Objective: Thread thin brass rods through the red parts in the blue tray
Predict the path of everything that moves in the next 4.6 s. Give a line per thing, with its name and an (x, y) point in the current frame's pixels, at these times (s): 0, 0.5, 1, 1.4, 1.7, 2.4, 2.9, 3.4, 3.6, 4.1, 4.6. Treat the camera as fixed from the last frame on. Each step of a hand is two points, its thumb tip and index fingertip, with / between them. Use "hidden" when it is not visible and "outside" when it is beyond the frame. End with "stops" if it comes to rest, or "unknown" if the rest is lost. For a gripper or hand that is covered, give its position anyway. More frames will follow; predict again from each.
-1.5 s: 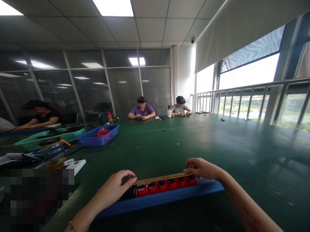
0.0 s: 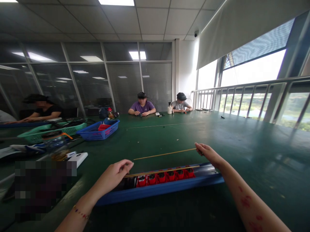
thin brass rod: (165, 154) (156, 164) stops
thin brass rod: (162, 171) (162, 170) (163, 171) (162, 170) (160, 158) (157, 160) (159, 162) (160, 162) (160, 163) (159, 163) (157, 163)
thin brass rod: (162, 171) (162, 171) (162, 171) (162, 171) (162, 171) (162, 171) (153, 172) (163, 158) (165, 150) (158, 163) (157, 164)
left hand: (133, 165)/(134, 167) (128, 173)/(127, 179) (128, 172)/(128, 177) (128, 171)/(128, 175) (125, 163)/(127, 164) (133, 165)/(133, 167) (135, 167)/(134, 166) (135, 166)/(134, 167) (135, 165)/(133, 166) (137, 169)/(134, 166) (134, 166)/(135, 166)
right hand: (196, 143)/(197, 152) (186, 161)/(184, 160) (187, 161)/(182, 159) (186, 160)/(183, 160) (188, 157)/(184, 157) (189, 156)/(191, 161) (192, 170)/(197, 173) (197, 143)/(198, 154) (199, 142)/(201, 152) (185, 161)/(188, 161) (183, 160)/(177, 160)

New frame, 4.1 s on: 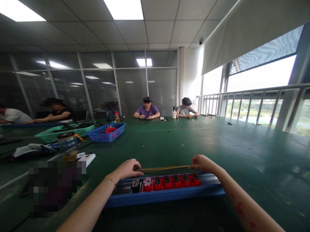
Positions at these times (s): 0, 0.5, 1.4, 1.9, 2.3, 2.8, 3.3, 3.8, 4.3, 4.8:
thin brass rod: (165, 169) (163, 168) (164, 160) (165, 173) (165, 175) (168, 174) (171, 166) (169, 161) (159, 167) (164, 168)
thin brass rod: (165, 168) (163, 168) (164, 161) (165, 174) (165, 177) (168, 177) (170, 176) (167, 177) (167, 176) (165, 162)
thin brass rod: (165, 168) (163, 168) (164, 160) (165, 175) (165, 178) stops
left hand: (142, 173)/(140, 170) (139, 170)/(140, 170) (138, 163)/(141, 163) (139, 172)/(138, 173) (139, 176)/(139, 177) (140, 176)/(139, 178) (139, 175)/(140, 175) (132, 173)/(129, 180) (132, 176)/(128, 182) (134, 161)/(133, 165)
right hand: (190, 167)/(194, 168) (189, 167)/(182, 166) (192, 163)/(188, 162) (192, 170)/(192, 172) (193, 173)/(192, 173) (196, 170)/(201, 177) (201, 153)/(204, 161) (196, 151)/(200, 159) (191, 166)/(187, 166) (192, 152)/(190, 154)

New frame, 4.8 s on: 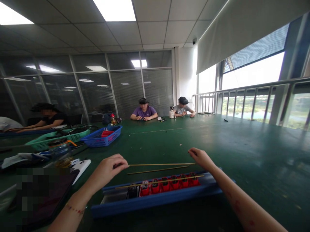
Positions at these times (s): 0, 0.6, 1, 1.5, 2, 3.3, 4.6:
thin brass rod: (158, 169) (158, 169) (158, 169) (158, 169) (160, 170) (157, 163) (160, 178)
thin brass rod: (161, 164) (161, 170) (161, 170) (161, 170) (162, 170) (157, 163) (162, 178)
thin brass rod: (160, 182) (160, 182) (158, 181) (164, 160) (160, 169) (157, 164) (161, 180)
left hand: (129, 166)/(129, 169) (135, 175)/(134, 171) (135, 175)/(133, 175) (134, 175)/(132, 175) (136, 174)/(132, 175) (129, 169)/(132, 170) (132, 182)/(131, 185)
right hand: (190, 152)/(188, 154) (197, 175)/(197, 170) (197, 178)/(198, 178) (199, 151)/(200, 159) (188, 167)/(190, 168) (186, 161)/(183, 161) (192, 173)/(191, 172)

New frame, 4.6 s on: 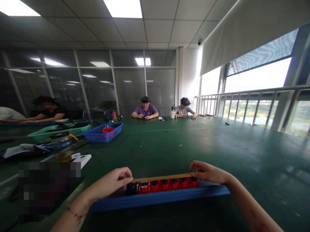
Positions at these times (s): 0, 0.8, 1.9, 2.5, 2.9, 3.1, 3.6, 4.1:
thin brass rod: (162, 177) (164, 178) (162, 177) (163, 177) (164, 172) (165, 166) (160, 167) (157, 168)
right hand: (193, 174)/(191, 173) (192, 172)/(192, 174) (192, 173)/(198, 179) (193, 175)/(196, 176) (193, 163)/(197, 170) (197, 156)/(200, 165) (186, 163)/(189, 165) (186, 166)/(183, 167)

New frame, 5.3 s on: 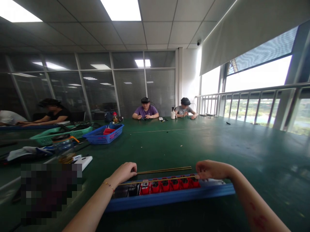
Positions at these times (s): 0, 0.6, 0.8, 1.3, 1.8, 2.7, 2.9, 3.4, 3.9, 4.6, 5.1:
thin brass rod: (164, 171) (164, 171) (164, 171) (163, 171) (160, 172) (162, 177) (163, 178) (162, 178) (162, 177) (159, 175) (159, 163)
thin brass rod: (164, 169) (164, 170) (164, 171) (163, 171) (160, 172) (162, 178) (163, 179) (163, 179) (162, 178) (159, 180) (160, 179)
thin brass rod: (159, 180) (167, 165) (166, 168) (163, 171) (160, 173) (162, 178) (163, 180) (163, 180) (163, 180) (159, 180) (159, 180)
left hand: (136, 174)/(136, 174) (137, 173)/(137, 174) (138, 173)/(137, 174) (138, 175)/(138, 173) (134, 175)/(138, 174) (132, 183)/(132, 182) (132, 183)/(132, 183) (134, 180)/(132, 182) (134, 179)/(132, 184) (133, 174)/(133, 176) (132, 163)/(132, 165)
right hand: (198, 178)/(199, 177) (197, 156)/(197, 163) (195, 159)/(197, 166) (186, 170)/(189, 169) (188, 170)/(183, 169) (195, 179)/(193, 173) (193, 173)/(193, 173) (192, 174)/(192, 174) (192, 173)/(191, 178) (192, 176)/(191, 177) (199, 179)/(198, 173)

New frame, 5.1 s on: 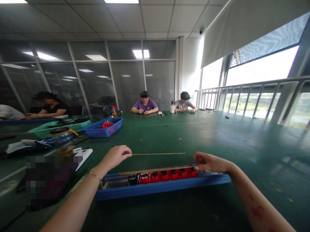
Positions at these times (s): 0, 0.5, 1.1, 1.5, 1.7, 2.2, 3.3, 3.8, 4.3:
thin brass rod: (158, 153) (160, 159) (160, 160) (160, 160) (160, 160) (160, 160) (161, 160) (158, 160) (162, 157)
thin brass rod: (159, 169) (158, 169) (164, 162) (162, 160) (159, 161) (162, 162) (161, 161) (158, 162) (163, 158)
thin brass rod: (158, 171) (158, 171) (158, 171) (158, 171) (158, 171) (166, 169) (162, 162) (159, 163) (163, 159)
left hand: (132, 154)/(131, 156) (136, 162)/(137, 163) (136, 161)/(137, 162) (131, 147)/(133, 148) (133, 154)/(135, 154) (141, 170)/(142, 174) (139, 164)/(140, 162) (132, 165)/(135, 165) (137, 162)/(138, 162)
right hand: (197, 169)/(196, 164) (198, 169)/(196, 168) (196, 149)/(196, 156) (192, 150)/(192, 157) (187, 155)/(190, 160) (184, 161)/(187, 160) (184, 160)/(182, 156) (186, 161)/(182, 161) (188, 159)/(185, 155)

